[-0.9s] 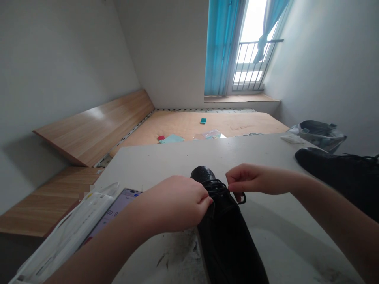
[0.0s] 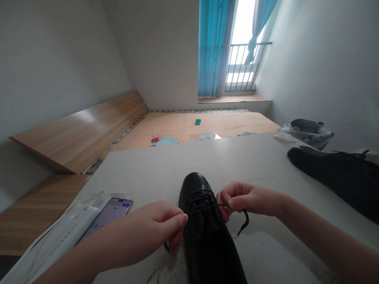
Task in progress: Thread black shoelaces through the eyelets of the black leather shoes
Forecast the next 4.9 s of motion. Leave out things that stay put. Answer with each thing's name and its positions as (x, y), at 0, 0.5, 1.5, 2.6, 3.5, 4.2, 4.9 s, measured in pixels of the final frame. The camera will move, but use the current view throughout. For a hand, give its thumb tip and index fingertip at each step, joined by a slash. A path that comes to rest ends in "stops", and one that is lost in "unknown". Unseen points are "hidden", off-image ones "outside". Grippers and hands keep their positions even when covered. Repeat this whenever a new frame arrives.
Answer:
black shoelace: (204, 206) (205, 204) (211, 210) (205, 214) (206, 208) (209, 205) (209, 210)
left hand: (190, 217)/(174, 250) (182, 198)/(177, 214) (208, 213)/(211, 222) (201, 224)/(199, 229) (186, 213)/(181, 225) (194, 214)/(195, 211) (198, 222)/(194, 235)
right hand: (227, 204)/(234, 215) (220, 194)/(220, 195) (202, 220)/(210, 222) (206, 219)/(212, 225) (237, 210)/(239, 221) (220, 186)/(214, 194) (212, 212)/(210, 214)

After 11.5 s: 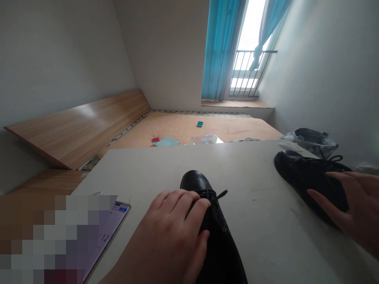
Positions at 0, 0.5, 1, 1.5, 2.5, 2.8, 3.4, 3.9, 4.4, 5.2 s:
black leather shoe: (216, 233) (215, 228) (216, 232) (211, 231) (213, 229) (204, 229) (210, 232) (210, 232) (209, 237) (198, 240)
black shoelace: (213, 199) (213, 199) (213, 199) (197, 197) (214, 201) (185, 206) (195, 206) (213, 179) (182, 217) (189, 219)
left hand: (200, 226)/(211, 209) (195, 230)/(205, 204) (195, 234)/(207, 206) (191, 244)/(202, 210) (196, 238)/(197, 235) (157, 246)/(138, 274) (191, 216)/(196, 212) (192, 223)/(201, 214) (174, 186)/(168, 227) (182, 211)/(189, 220)

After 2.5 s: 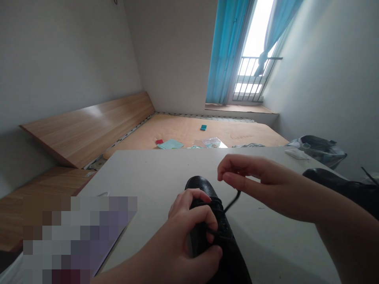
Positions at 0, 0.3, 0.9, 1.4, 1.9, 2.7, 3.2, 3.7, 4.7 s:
black leather shoe: (224, 238) (215, 237) (220, 240) (220, 241) (219, 245) (217, 250) (219, 240) (217, 238) (229, 254)
black shoelace: (225, 210) (203, 215) (205, 213) (228, 189) (194, 224) (204, 228) (208, 208) (207, 207) (224, 209)
left hand: (207, 247)/(208, 243) (187, 254)/(160, 280) (201, 224)/(206, 219) (203, 230)/(211, 222) (189, 194)/(182, 233) (196, 219)/(202, 228) (200, 213)/(208, 215) (202, 205)/(201, 218) (224, 238)/(216, 249)
right hand: (220, 174)/(223, 186) (219, 206)/(218, 212) (207, 213)/(218, 220) (237, 173)/(245, 197) (217, 221)/(214, 216) (250, 253)/outside (212, 198)/(218, 203) (211, 201)/(217, 210) (259, 219)/(242, 209)

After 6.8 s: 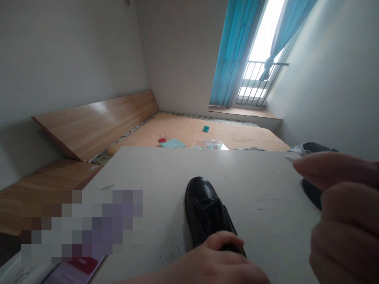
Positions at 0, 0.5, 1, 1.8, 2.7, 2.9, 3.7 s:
black leather shoe: (212, 221) (220, 239) (220, 239) (222, 241) (218, 239) (219, 239) (222, 243)
black shoelace: hidden (233, 179) (240, 224) (242, 185) (245, 171) (260, 161) (213, 190)
left hand: outside (198, 177)/(207, 186) (190, 201)/(201, 202) (194, 185)/(205, 179) (189, 201)/(192, 209) (191, 202)/(196, 205) (203, 192)/(207, 198)

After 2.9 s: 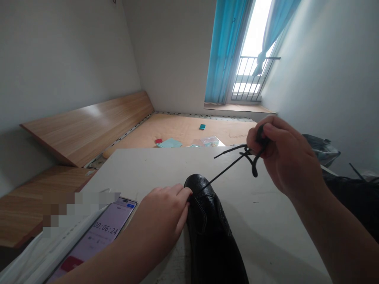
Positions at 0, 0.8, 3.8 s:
black shoelace: (248, 155) (202, 187) (232, 202)
left hand: (184, 200)/(190, 203) (192, 189)/(196, 195) (211, 264)/(214, 224)
right hand: (257, 128)/(259, 141) (191, 198)/(192, 199) (237, 218)/(250, 225)

